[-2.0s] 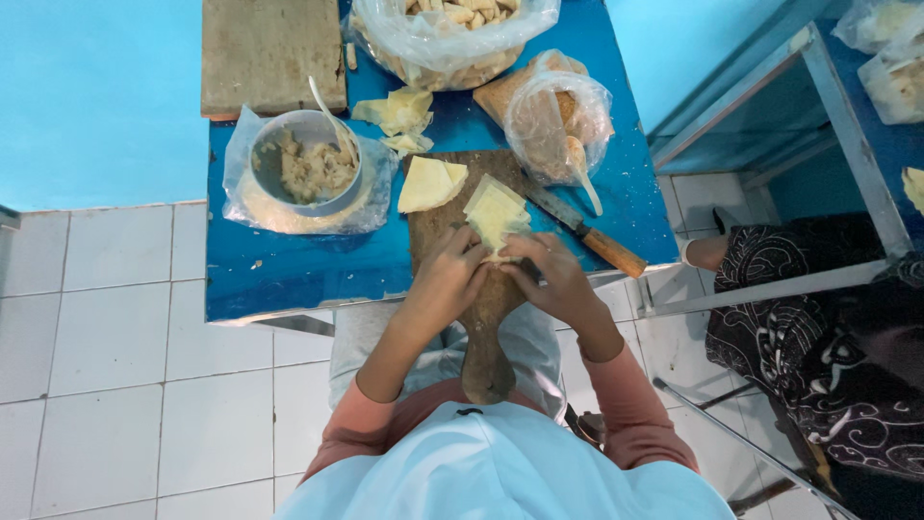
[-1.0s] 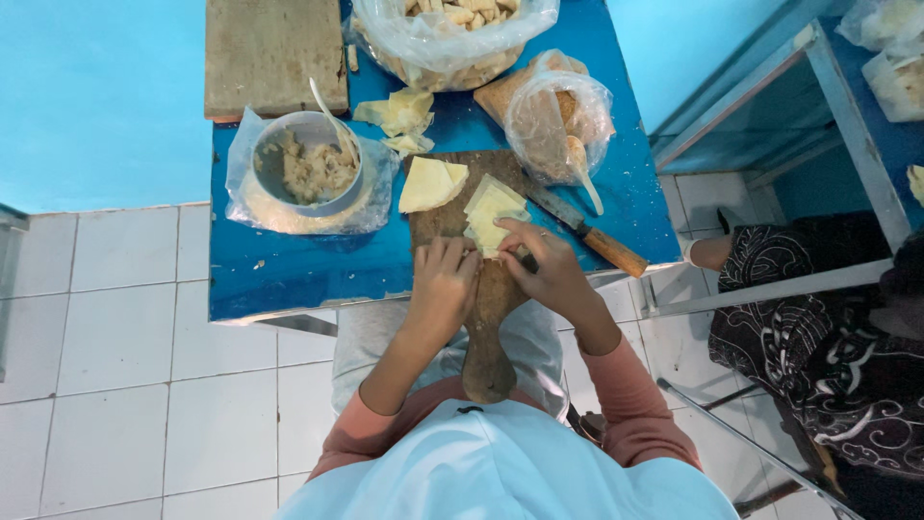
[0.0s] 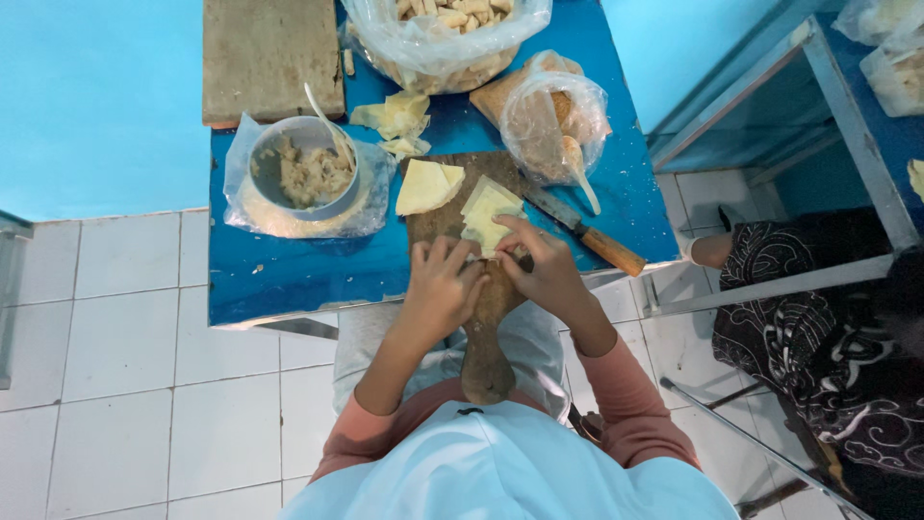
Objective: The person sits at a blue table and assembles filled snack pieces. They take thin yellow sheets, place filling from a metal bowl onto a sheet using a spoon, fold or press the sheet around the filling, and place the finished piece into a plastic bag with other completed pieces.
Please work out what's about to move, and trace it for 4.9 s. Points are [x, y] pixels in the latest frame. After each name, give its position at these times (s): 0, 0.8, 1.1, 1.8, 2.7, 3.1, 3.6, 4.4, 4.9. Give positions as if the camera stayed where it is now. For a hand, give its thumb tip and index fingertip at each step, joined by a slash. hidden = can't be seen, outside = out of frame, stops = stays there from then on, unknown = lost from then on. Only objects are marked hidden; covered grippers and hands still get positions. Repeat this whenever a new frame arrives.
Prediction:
thin yellow wrapper sheet (snack roll): [489, 246] [489, 247] [488, 247] [489, 247] [489, 250] [492, 248] [491, 241] [489, 228] [493, 218]
left hand: [482, 277]/[482, 263] [475, 279]/[482, 260] [478, 269]/[484, 250] [465, 281]/[478, 259] [477, 274]/[475, 261] [481, 268]/[485, 255] [481, 252]/[486, 244] [481, 247]/[480, 239] [472, 234]/[469, 208]
right hand: [499, 256]/[497, 218] [498, 257]/[496, 219] [498, 257]/[496, 220] [499, 256]/[497, 218] [499, 256]/[498, 220] [501, 260]/[501, 230] [502, 248]/[493, 215] [500, 240]/[495, 224] [504, 216]/[516, 201]

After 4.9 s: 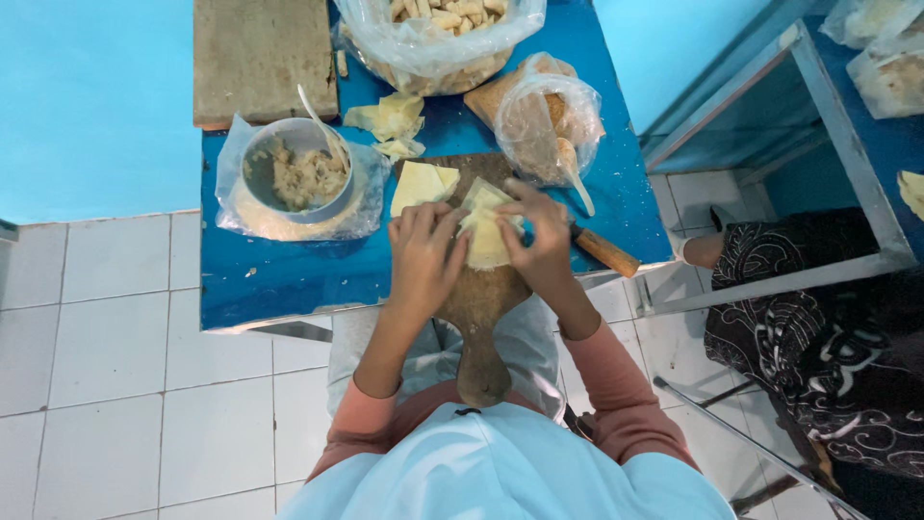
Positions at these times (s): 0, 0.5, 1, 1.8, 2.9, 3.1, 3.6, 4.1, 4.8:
thin yellow wrapper sheet (snack roll): [488, 220] [493, 244] [481, 201] [463, 136] hidden hidden hidden hidden hidden
white plastic spoon: [576, 178] [576, 178] [576, 178] hidden [573, 163] [574, 156] [563, 133] [568, 137] [581, 202]
left hand: [467, 237]/[464, 210] [490, 254]/[475, 212] [458, 247]/[442, 205] [465, 251]/[447, 212] [467, 253]/[450, 217] [466, 253]/[447, 217] [467, 251]/[449, 216] [471, 249]/[450, 214] [459, 247]/[448, 230]
right hand: [500, 218]/[511, 203] [504, 257]/[512, 204] [543, 157]/[526, 101] [483, 152]/[475, 127] [577, 195]/[590, 160] [582, 186]/[597, 152] [574, 134]/[579, 106] [604, 120]/[620, 99] [631, 196]/[644, 177]

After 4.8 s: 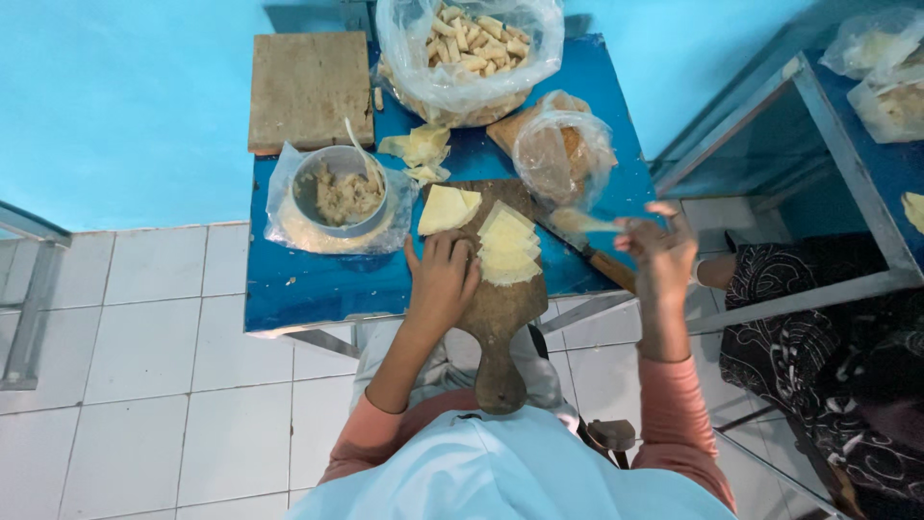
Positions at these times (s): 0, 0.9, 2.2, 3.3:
white plastic spoon: [592, 225] [528, 262] [590, 203] [590, 203]
left hand: [478, 264]/[469, 248] [485, 267]/[480, 264] [500, 274]/[502, 264] [500, 281]/[501, 270]
right hand: [639, 221]/[651, 204] [566, 277]/[578, 266] [532, 270]/[542, 242] [521, 280]/[514, 252]

